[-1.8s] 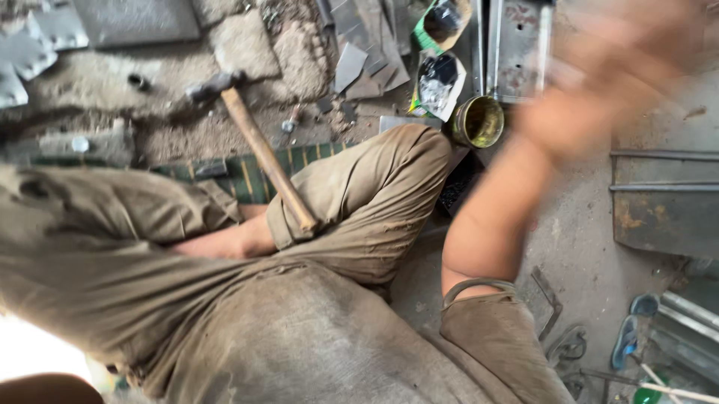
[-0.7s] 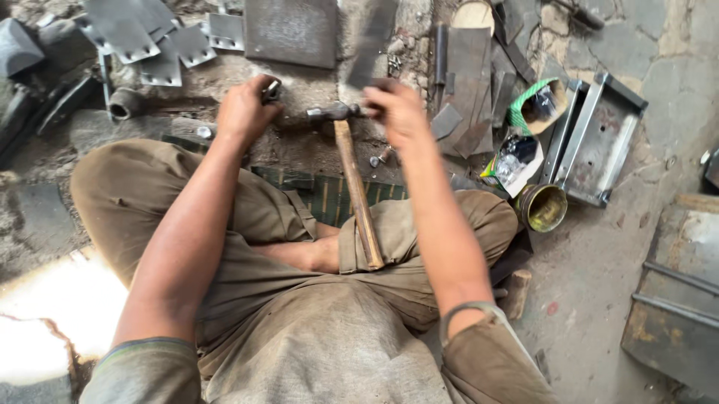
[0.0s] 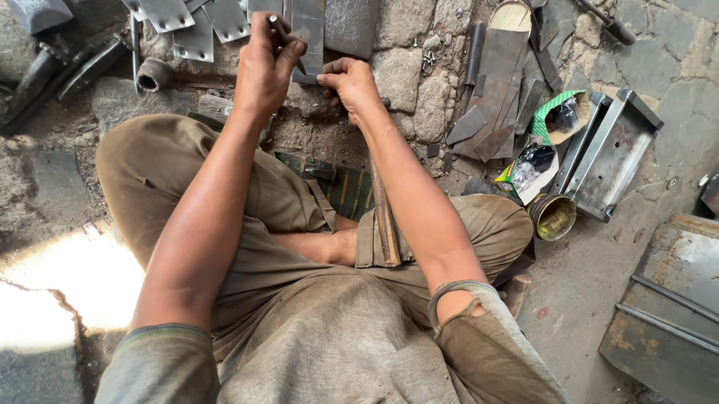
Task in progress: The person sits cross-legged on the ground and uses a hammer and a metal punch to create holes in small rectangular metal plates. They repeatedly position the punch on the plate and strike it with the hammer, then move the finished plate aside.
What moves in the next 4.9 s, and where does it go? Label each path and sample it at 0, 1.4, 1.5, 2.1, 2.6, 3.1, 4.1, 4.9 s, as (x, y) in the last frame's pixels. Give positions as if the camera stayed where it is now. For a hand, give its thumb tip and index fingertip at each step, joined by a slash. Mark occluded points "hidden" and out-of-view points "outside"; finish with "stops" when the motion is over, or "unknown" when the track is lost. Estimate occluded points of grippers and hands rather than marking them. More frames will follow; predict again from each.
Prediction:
ball-peen hammer with wooden handle: (380, 191) (379, 134) (404, 131) (404, 163) (378, 195) (378, 195) (378, 195) (384, 140)
metal punch: (288, 45) (319, 49) (315, 51) (256, 16) (273, 60) (211, 29) (304, 48) (306, 60)
long rectangular metal plate: (308, 39) (308, 33) (308, 33) (308, 33) (329, 94) (331, 24) (323, 33) (323, 33)
left hand: (297, 40)/(281, 28) (321, 64)/(313, 58) (321, 64)/(311, 59) (287, 38)/(283, 33) (289, 77)/(287, 73) (208, 16)/outside (313, 59)/(304, 52) (320, 67)/(315, 60)
right hand: (320, 76)/(322, 71) (398, 163)/(405, 150) (407, 167)/(406, 164) (398, 171)/(391, 182) (391, 100)/(419, 66) (339, 64)/(338, 55) (376, 153)/(381, 157) (393, 174)/(396, 171)

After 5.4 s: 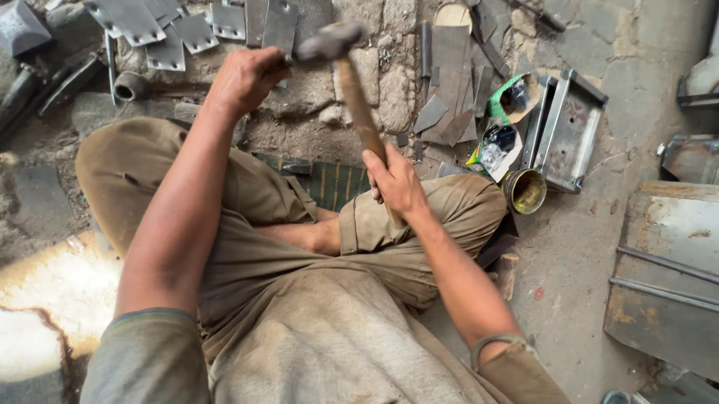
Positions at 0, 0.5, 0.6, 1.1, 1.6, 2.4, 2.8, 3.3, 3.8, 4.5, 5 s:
ball-peen hammer with wooden handle: (362, 118) (351, 155) stops
metal punch: (281, 65) (231, 63) (221, 63) (173, 61) (181, 51) (175, 50) (79, 39) hidden hidden (243, 57) (234, 56)
long rectangular metal plate: (280, 30) (280, 30) (260, 11) (216, 31) (217, 29) (209, 27) (196, 18) stops
long rectangular metal plate: hidden hidden hidden hidden hidden hidden hidden (457, 181) (475, 160) (274, 31) (273, 38)
angular sheet metal scrap: (429, 113) (429, 113) (429, 113) (430, 115) (463, 103) (457, 125) (449, 102) (442, 95) stops
left hand: (289, 68)/(284, 66) (256, 65)/(240, 66) (228, 59)/(220, 55) (196, 51)/(186, 58) (203, 52)/(190, 53) (195, 51)/(183, 41) (109, 31)/(98, 28) unknown
right hand: (368, 157)/(372, 162) (356, 155)/(360, 152) (382, 133)/(390, 128) (418, 118)/(454, 101) (464, 104)/(476, 97) (444, 134)/(465, 130) (450, 111)/(454, 105) (458, 163)/(466, 146) (469, 152)/(478, 146) (299, 69)/(302, 58) (289, 87)/(293, 80)

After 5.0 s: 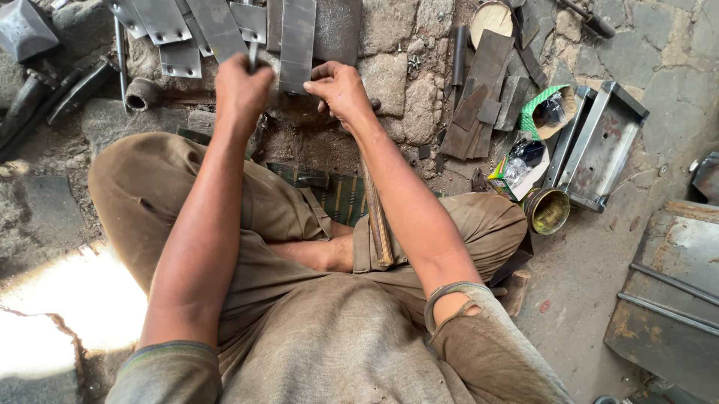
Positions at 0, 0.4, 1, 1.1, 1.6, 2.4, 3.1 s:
ball-peen hammer with wooden handle: (374, 196) (374, 196) (385, 178) (435, 154) (394, 146) (384, 176) (383, 165)
metal punch: (253, 54) (266, 55) (296, 60) (300, 65) (303, 67) (266, 61) hidden
long rectangular metal plate: (297, 45) (297, 41) (297, 41) (297, 41) (297, 41) (297, 41) (304, 98)
left hand: (264, 71)/(265, 66) (270, 44)/(258, 41) (307, 69)/(293, 66) (309, 74)/(296, 70) (311, 76)/(299, 72) (288, 70)/(265, 61) (254, 38)/(252, 31)
right hand: (309, 88)/(313, 80) (328, 85)/(337, 71) (373, 176)/(375, 176) (430, 187)/(427, 169) (397, 175)/(394, 170) (385, 166)/(377, 178) (337, 120)/(334, 122)

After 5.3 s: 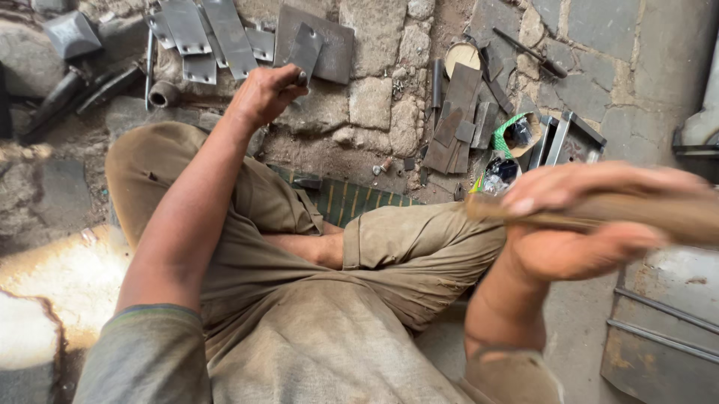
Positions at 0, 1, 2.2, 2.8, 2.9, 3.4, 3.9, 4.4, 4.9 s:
ball-peen hammer with wooden handle: (663, 217) (379, 168) (340, 180) (357, 191) (366, 193) (375, 169) (375, 169) (372, 205) (393, 120)
metal punch: (300, 77) (269, 64) hidden (227, 94) (227, 84) (198, 77) hidden hidden hidden
long rectangular metal plate: (230, 36) (230, 36) (230, 36) (230, 36) (230, 36) (235, 27) (321, 90) (265, 62) (276, 80)
long rectangular metal plate: (303, 56) (268, 47) hidden (178, 17) stops
left hand: (303, 87)/(296, 86) (283, 71)/(275, 66) (186, 92)/(171, 93) (227, 107)/(221, 95) (237, 93)/(225, 85) (210, 73)/(207, 69) (292, 113)/(285, 100) (261, 68)/(253, 57) (281, 84)/(261, 77)
right hand: (580, 230)/(565, 186) (382, 179)/(373, 196) (334, 190)/(330, 188) (348, 197)/(367, 179) (356, 191)/(376, 169) (234, 68)/(263, 49) (320, 129)/(325, 121) (368, 188)/(369, 186) (392, 151)/(386, 155)

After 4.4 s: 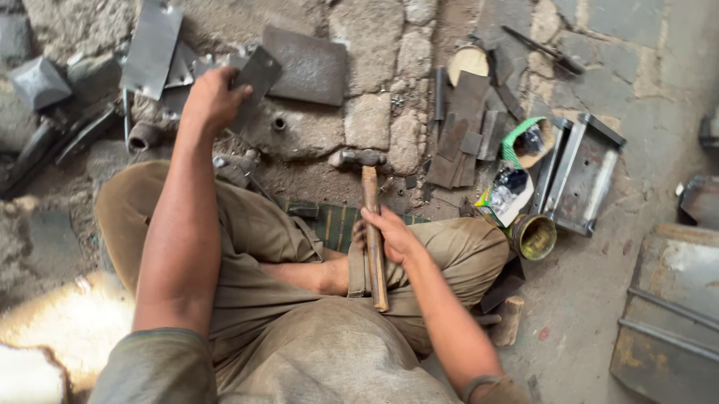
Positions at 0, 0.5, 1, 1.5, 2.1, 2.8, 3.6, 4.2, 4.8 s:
ball-peen hammer with wooden handle: (373, 224) (391, 146) (620, 157) (433, 117) (354, 108) (342, 107) (362, 142) (378, 213) (377, 213)
long rectangular metal plate: (253, 84) (266, 99) (275, 101) (274, 101) (270, 74) (250, 42) (250, 47) (405, 115) (405, 115)
long rectangular metal plate: (152, 47) (152, 47) (152, 47) (152, 47) (152, 47) (152, 47) (152, 47) (163, 23) (205, 34)
left hand: (250, 87)/(241, 74) (273, 100)/(253, 92) (284, 103)/(256, 96) (282, 103)/(252, 97) (275, 72)/(266, 73) (266, 52)/(245, 62) (261, 51)/(244, 59) (196, 42)/(155, 19) (180, 53)/(182, 49)
right hand: (368, 207)/(370, 202) (390, 180)/(385, 180) (505, 185)/(490, 143) (399, 167)/(385, 151) (364, 140)/(358, 153) (353, 134)/(355, 148) (367, 158)/(359, 182) (383, 202)/(367, 224) (373, 202)/(368, 219)

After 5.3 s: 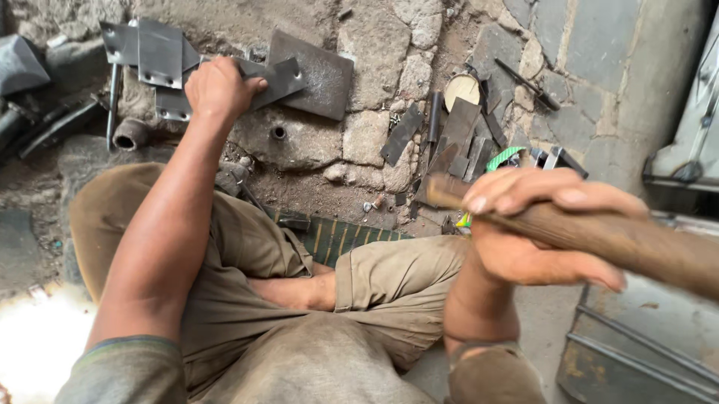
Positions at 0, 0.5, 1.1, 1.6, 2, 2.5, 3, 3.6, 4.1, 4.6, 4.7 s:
ball-peen hammer with wooden handle: (640, 241) (524, 155) (345, 119) (374, 162) (630, 244) (523, 181) (333, 140) (336, 225) (340, 227) stops
long rectangular metal plate: (265, 85) (265, 87) (266, 89) (271, 57) (272, 59) (273, 59) (276, 62) (447, 152) stops
short metal plate with holes: hidden hidden hidden hidden hidden hidden hidden hidden (246, 60) (283, 85) (283, 85)
left hand: (264, 84)/(234, 79) (266, 83)/(235, 83) (265, 82)/(231, 82) (278, 66)/(267, 76) (273, 70)/(239, 64) (271, 67)/(236, 58) (264, 68)/(229, 56) (251, 49)/(258, 33) (252, 64)/(252, 59) (267, 93)/(263, 86) (265, 85)/(263, 90)
right hand: (574, 267)/(548, 208) (432, 189)/(423, 161) (345, 147)/(342, 158) (379, 181)/(364, 195) (566, 270)/(525, 226) (422, 201)/(404, 182) (337, 168)/(333, 180) (345, 217)/(330, 236) (347, 219)/(331, 240) stops

